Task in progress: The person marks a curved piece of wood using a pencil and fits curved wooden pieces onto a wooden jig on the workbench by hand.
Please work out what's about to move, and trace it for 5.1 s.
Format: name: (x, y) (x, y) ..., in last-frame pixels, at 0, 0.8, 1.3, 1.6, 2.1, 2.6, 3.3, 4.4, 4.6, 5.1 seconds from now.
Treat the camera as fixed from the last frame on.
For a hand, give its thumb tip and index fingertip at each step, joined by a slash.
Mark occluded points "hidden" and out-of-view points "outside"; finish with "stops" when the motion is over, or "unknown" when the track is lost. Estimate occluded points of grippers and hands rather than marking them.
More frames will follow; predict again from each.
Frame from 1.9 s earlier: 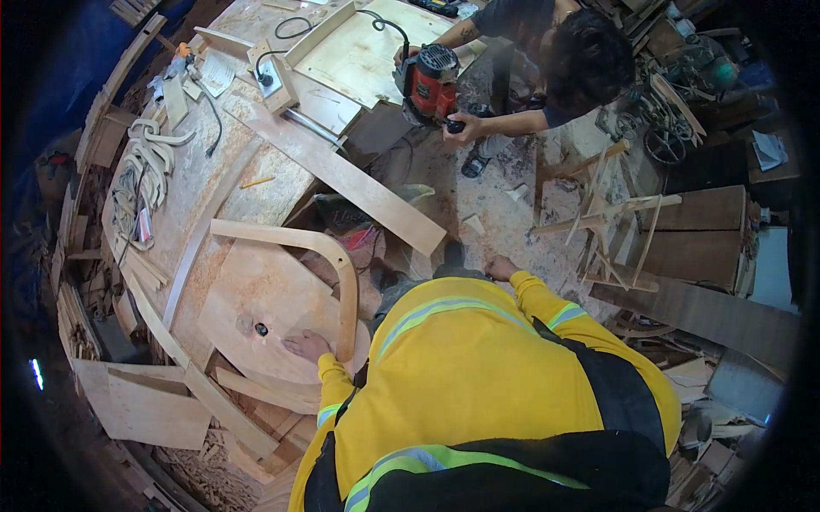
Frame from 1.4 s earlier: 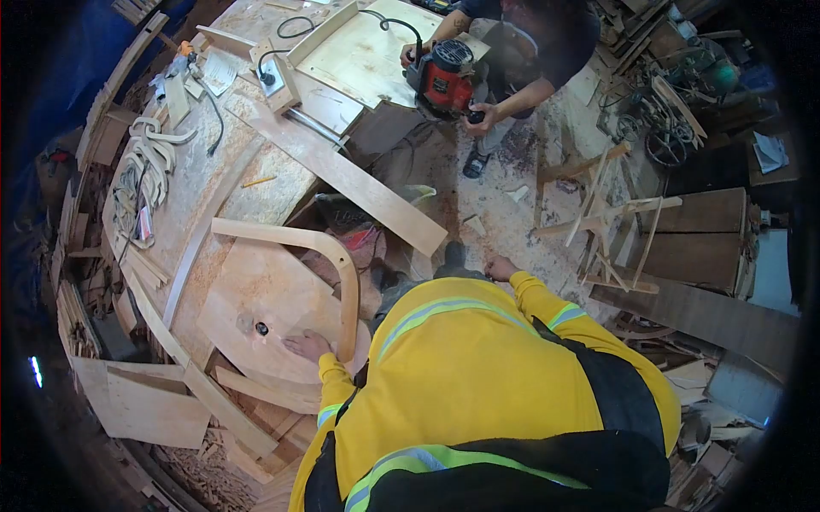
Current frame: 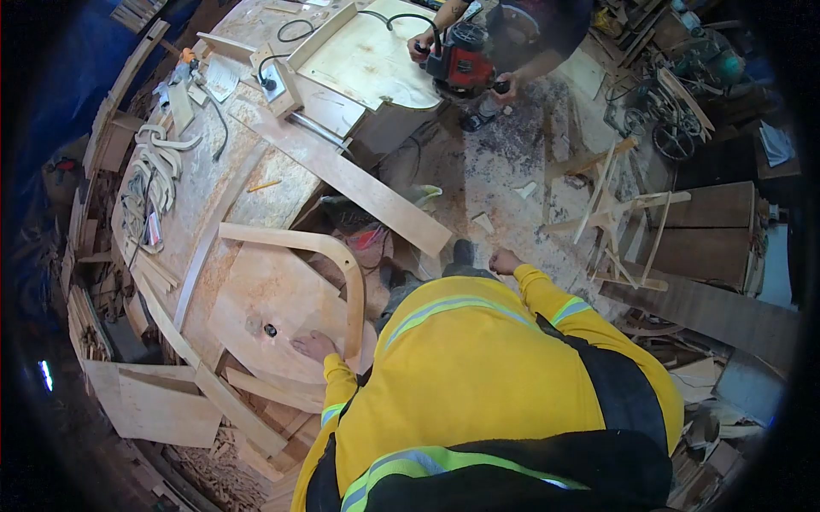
left hand: (311, 332)/(291, 339) (338, 374)/(321, 380) (391, 382)/(365, 394) (387, 367)/(359, 374) (386, 354)/(363, 371) (416, 378)/(412, 379) (314, 431)/(309, 431) (282, 407)/(275, 409) (290, 415)/(285, 421) (300, 413)/(292, 422)
right hand: (491, 265)/(492, 268) (378, 129)/(379, 129) (372, 84)/(373, 94) (399, 83)/(392, 87) (422, 107)/(419, 111) (496, 237)/(503, 238) (347, 279)/(339, 263) (278, 217)/(288, 205) (273, 181)/(276, 154) (268, 189)/(269, 182)

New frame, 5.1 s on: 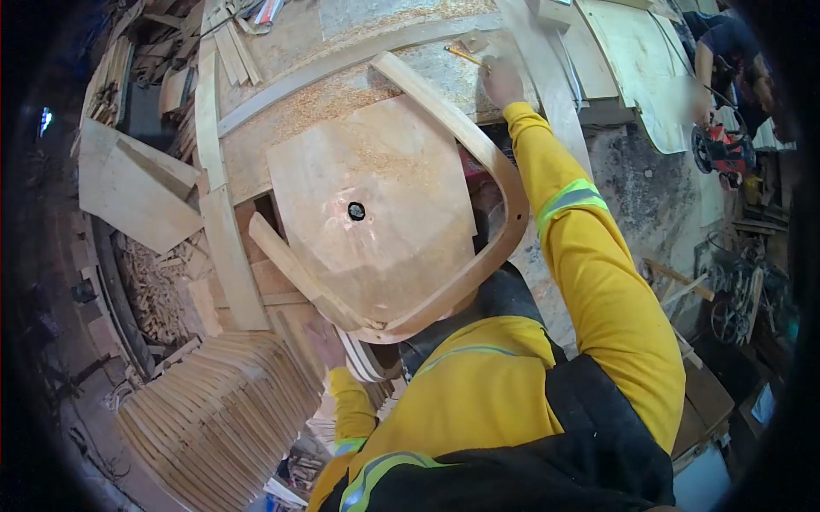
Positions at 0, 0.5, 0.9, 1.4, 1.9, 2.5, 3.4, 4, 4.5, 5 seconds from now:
U-shaped curved wooden frame: (465, 283) (465, 283) (465, 283) (465, 283) (465, 283) (465, 283) (448, 277) (453, 286) (455, 322) (502, 300)
yellow pencil: (464, 55) (470, 22) hidden hidden hidden hidden hidden hidden hidden hidden
left hand: (325, 322)/(304, 323) (358, 377)/(333, 377) (356, 367)/(332, 366) (365, 367)/(342, 364) (388, 393)/(367, 393) (357, 355)/(340, 354) (332, 286)/(306, 283) (329, 289)/(290, 283) (325, 289)/(287, 275) (375, 295)/(333, 290)
right hand: (484, 69)/(489, 63) (471, 42)/(490, 37) (552, 54)/(567, 49) (532, 26)/(541, 28) outside (513, 160)/(523, 136) (520, 319)/(533, 310) (487, 199)/(515, 179) (532, 255)/(554, 248) (570, 198)/(587, 184)

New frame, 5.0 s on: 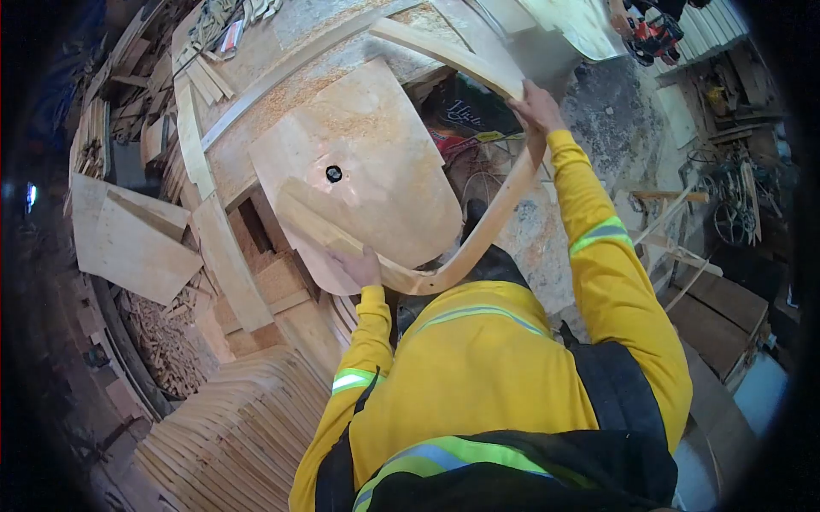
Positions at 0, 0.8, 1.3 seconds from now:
U-shaped curved wooden frame: (491, 227) (500, 202) (497, 188)
left hand: (366, 245)/(325, 251) (386, 259)/(350, 274) (409, 339)/(396, 336)
right hand: (512, 101)/(524, 88) (505, 84)/(518, 69) (591, 184)/(588, 185)

